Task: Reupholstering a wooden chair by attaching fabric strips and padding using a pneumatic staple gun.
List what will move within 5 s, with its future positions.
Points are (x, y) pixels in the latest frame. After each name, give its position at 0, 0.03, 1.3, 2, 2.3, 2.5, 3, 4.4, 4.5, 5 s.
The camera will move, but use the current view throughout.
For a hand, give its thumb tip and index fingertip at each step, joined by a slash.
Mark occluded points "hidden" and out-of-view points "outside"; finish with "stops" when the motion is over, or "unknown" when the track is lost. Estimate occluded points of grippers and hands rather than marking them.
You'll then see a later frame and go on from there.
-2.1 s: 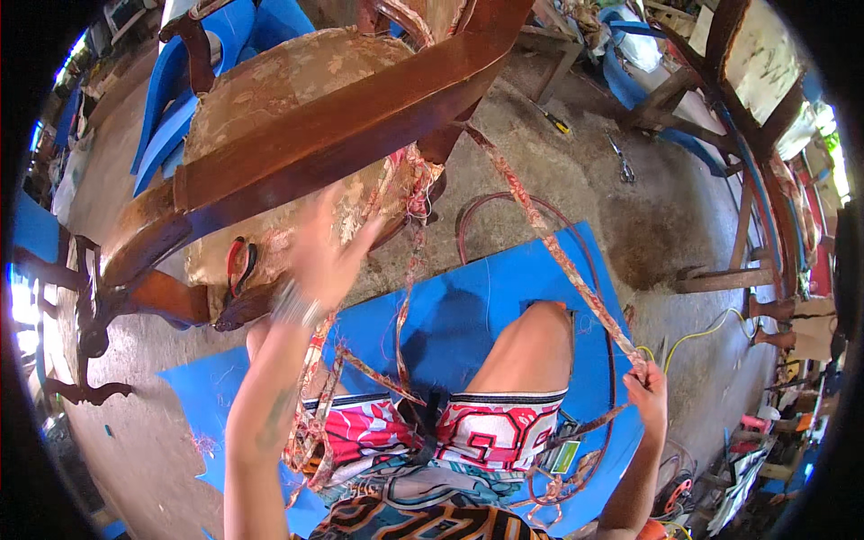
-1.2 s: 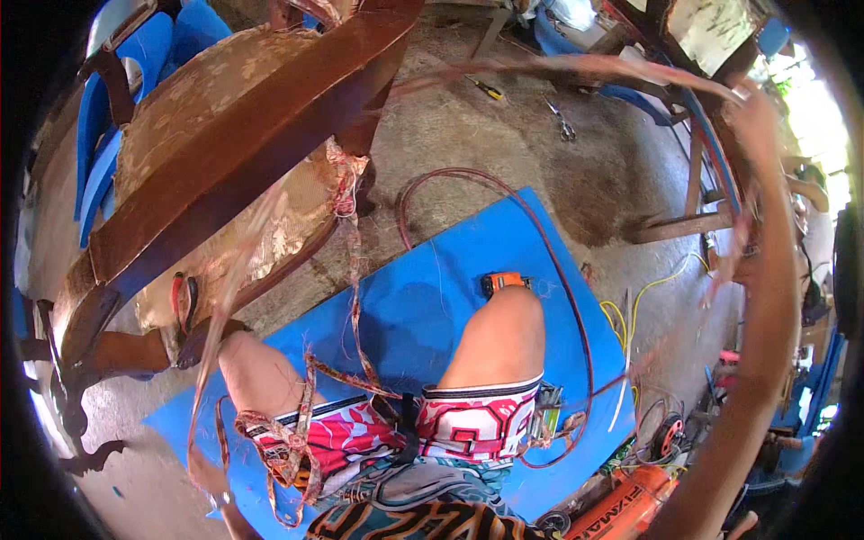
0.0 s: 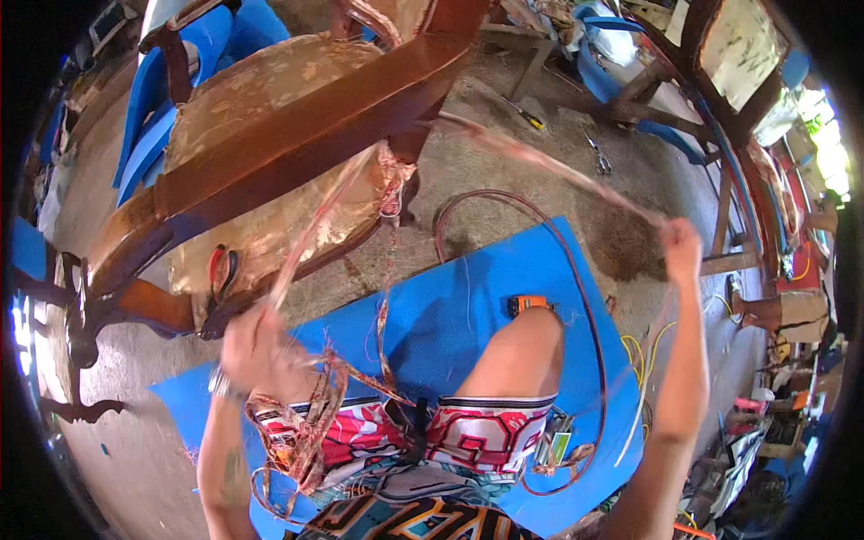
long patterned fabric trim strip: (466, 128) (470, 128) (468, 207) (304, 271) (300, 304) (310, 283) (317, 369) (348, 342) (357, 341) (383, 373)
left hand: (271, 305)/(276, 303) (249, 336)/(252, 332) (315, 158)/(305, 151) (219, 456)/(210, 445) (239, 457)/(229, 446) (274, 361)/(263, 345) (220, 499)/(217, 493) (289, 450)/(270, 433) (305, 461)/(283, 450) (176, 378)/(161, 361)
right hand: (655, 237)/(658, 233) (676, 222)/(679, 217) (639, 441)/(634, 438) (518, 121)/(517, 98) (414, 171)/(433, 149) (377, 178)/(381, 176) (375, 175)/(396, 163) (384, 172)/(389, 170) (382, 172)/(389, 171) (381, 175)/(392, 180)

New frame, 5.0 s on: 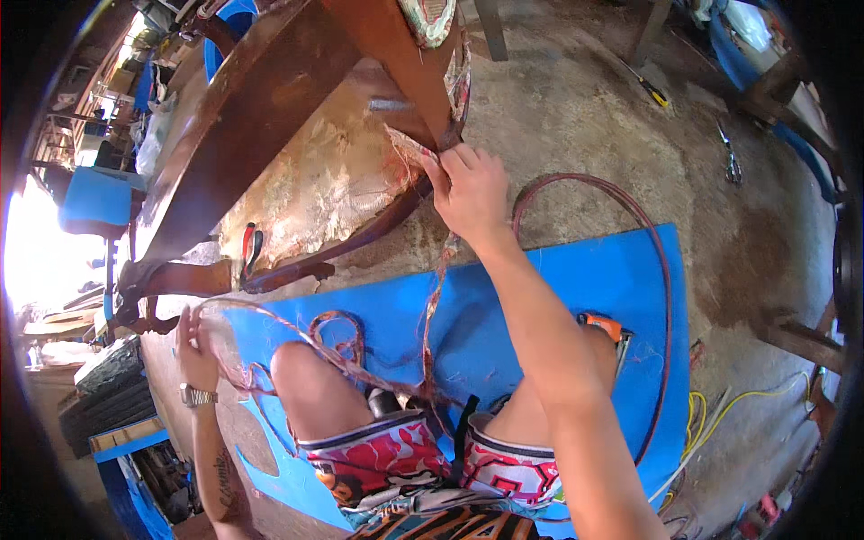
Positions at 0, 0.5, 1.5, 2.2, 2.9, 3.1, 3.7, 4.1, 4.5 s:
long patterned fabric trim strip: (391, 386) (401, 301) (441, 309) (385, 311) (368, 314) (366, 315) (413, 325) (409, 320) (396, 319)
orange pneumatic staple gun: (603, 329) (603, 329) (603, 329) (604, 349) (525, 290) (429, 288) (395, 306) (344, 261) (348, 248)
left hand: (213, 333)/(205, 315) (417, 155)/(403, 129) (397, 154)/(396, 146) (451, 142)/(436, 99) (449, 144)/(434, 80) (457, 151)/(444, 87) (489, 141)/(499, 131) (474, 152)/(482, 139) (448, 149)/(456, 136)
right hand: (432, 160)/(448, 168) (435, 159)/(452, 167) (454, 176)/(464, 170) (610, 349)/(637, 361) (526, 294)/(546, 281) (442, 292)/(467, 255) (475, 346)/(474, 297) (467, 265)/(441, 214) (471, 251)/(442, 195)

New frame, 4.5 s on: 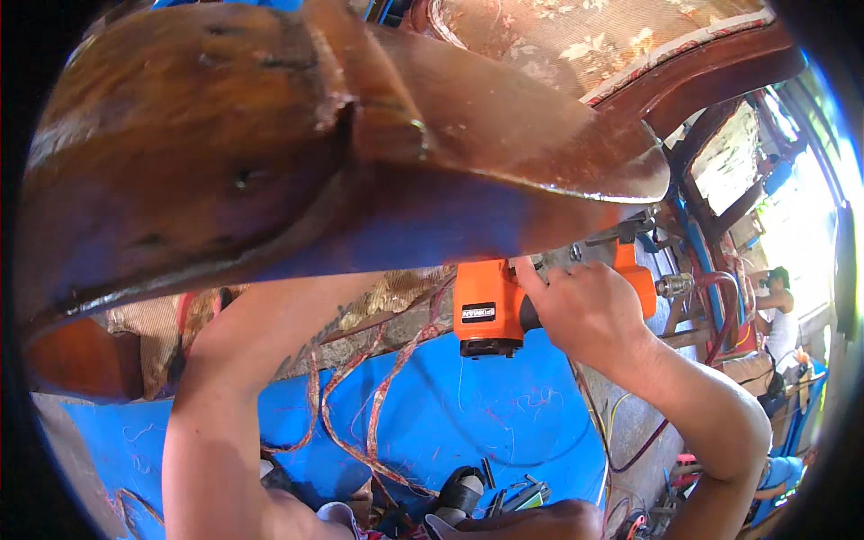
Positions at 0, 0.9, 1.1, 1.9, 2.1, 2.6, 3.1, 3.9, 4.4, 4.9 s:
long patterned fabric trim strip: (374, 412) (432, 394) (435, 390) (402, 399) (403, 397) (419, 385) (403, 393) (417, 399) (417, 399) (414, 407)
orange pneumatic staple gun: (527, 294) (467, 396) (466, 397) (480, 399) stops
left hand: (443, 229)/(450, 218) (447, 209)/(472, 201) (465, 195)/(478, 177) (457, 207)/(452, 187) (474, 212)/(463, 192) (474, 206)/(460, 192) (457, 210)/(444, 193) (475, 206)/(464, 186) (467, 205)/(456, 182) (497, 228)/(471, 179)
right hand: (556, 301)/(531, 261) (470, 412)/(460, 389) (468, 417)/(460, 390) (484, 216)/(492, 214) (490, 216)/(494, 216) (486, 223)/(494, 213) (465, 417)/(468, 385) (484, 217)/(499, 210) (488, 212)/(492, 218) (490, 213)/(498, 220)

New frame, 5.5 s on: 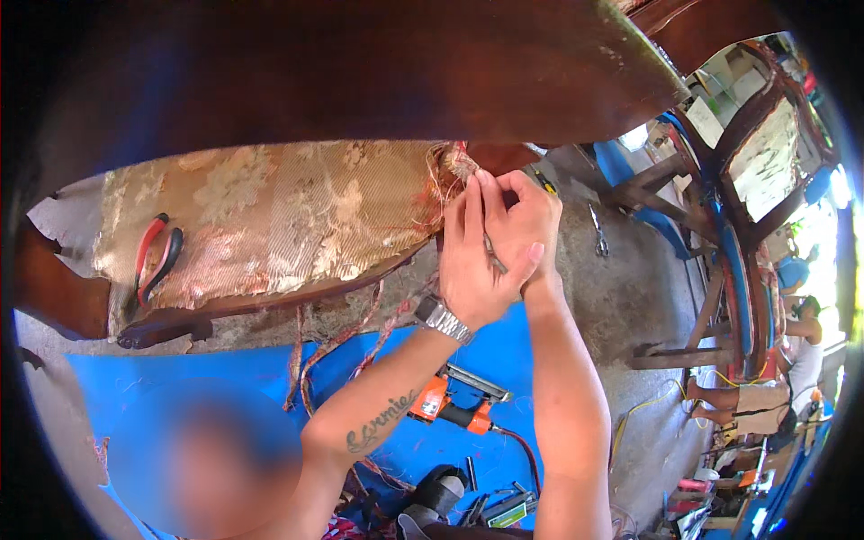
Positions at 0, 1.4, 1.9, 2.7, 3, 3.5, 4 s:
long patterned fabric trim strip: (365, 358) (343, 357) (342, 362) (342, 362) (341, 366) (289, 367) (493, 285)
orange pneumatic staple gun: (456, 402) (576, 332) (459, 275) (396, 271) (428, 268) (491, 343) (488, 403)
left hand: (534, 248)/(473, 177) (515, 245)/(490, 202) (527, 270)/(513, 228) (531, 246)/(521, 217) (533, 251)/(526, 224) (500, 262)/(494, 218) (470, 208)/(505, 209)
right hand: (485, 176)/(496, 191) (585, 383)/(583, 332) (579, 304)/(525, 253) (559, 272)/(527, 215) (569, 279)/(546, 224) (521, 398)/(534, 331) (489, 426)/(492, 400)

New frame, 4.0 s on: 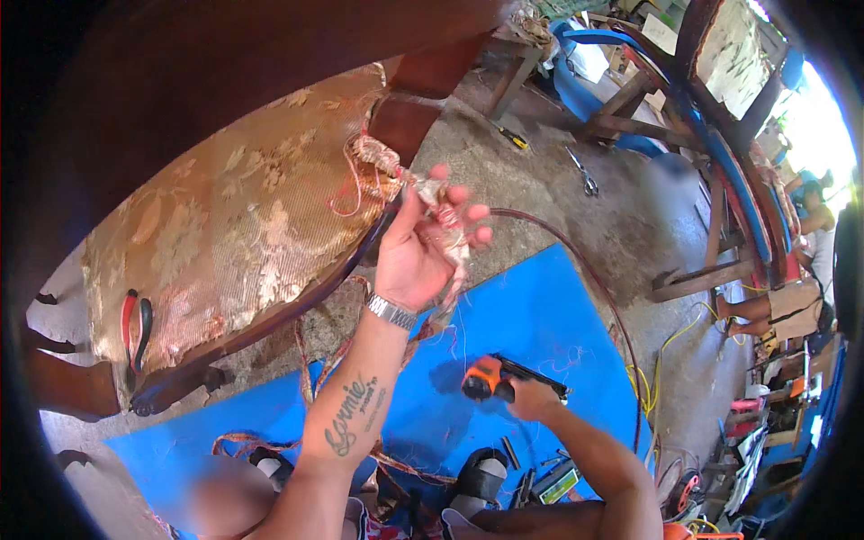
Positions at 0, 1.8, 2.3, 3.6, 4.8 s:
long patterned fabric trim strip: (452, 263) (305, 390) (298, 394) (302, 393) (411, 370)
orange pneumatic staple gun: (506, 379) (480, 279) (444, 241) (437, 241) (510, 380)
left hand: (404, 190)/(442, 180) (417, 175)/(418, 160) (418, 200)/(422, 177) (409, 181)/(420, 179) (371, 203)/(389, 225)
right hand: (514, 402)/(512, 374) (565, 300)/(500, 243) (528, 237)/(479, 200) (527, 242)/(469, 196) (514, 402)/(511, 374)

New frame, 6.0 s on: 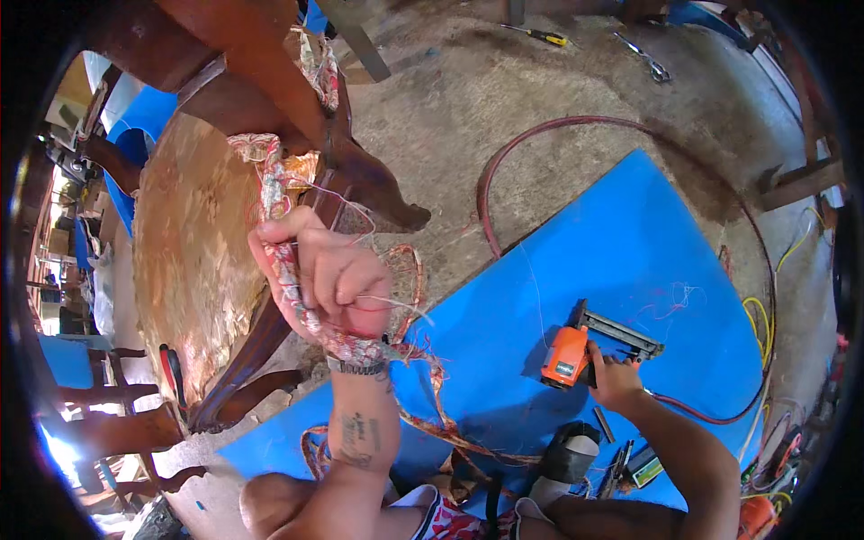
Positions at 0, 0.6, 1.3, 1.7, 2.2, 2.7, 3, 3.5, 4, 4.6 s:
long patterned fabric trim strip: (405, 354) (420, 320) (339, 373) (328, 387) (336, 397) (348, 394) (343, 392) (341, 385) (344, 389) (395, 206)
orange pneumatic staple gun: (591, 351) (589, 352) (603, 330) (604, 279) (621, 251) (490, 199) (475, 197) (484, 200) (486, 197) (571, 285)
left hand: (260, 234)/(270, 237) (278, 200)/(291, 163) (332, 149)/(368, 146) (346, 150)/(370, 156) (355, 139)/(373, 140) (372, 143)/(381, 136) (366, 148)/(376, 142) (369, 145)/(379, 136) (380, 149)/(391, 138) (406, 214)/(412, 208)
right hand: (592, 390)/(595, 343) (593, 390)/(596, 342) (608, 371)/(613, 321) (608, 324)/(610, 271) (601, 305)/(573, 224) (502, 226)/(397, 179) (468, 223)/(396, 175) (468, 227)/(415, 181) (519, 240)/(433, 177) (573, 322)/(575, 282)

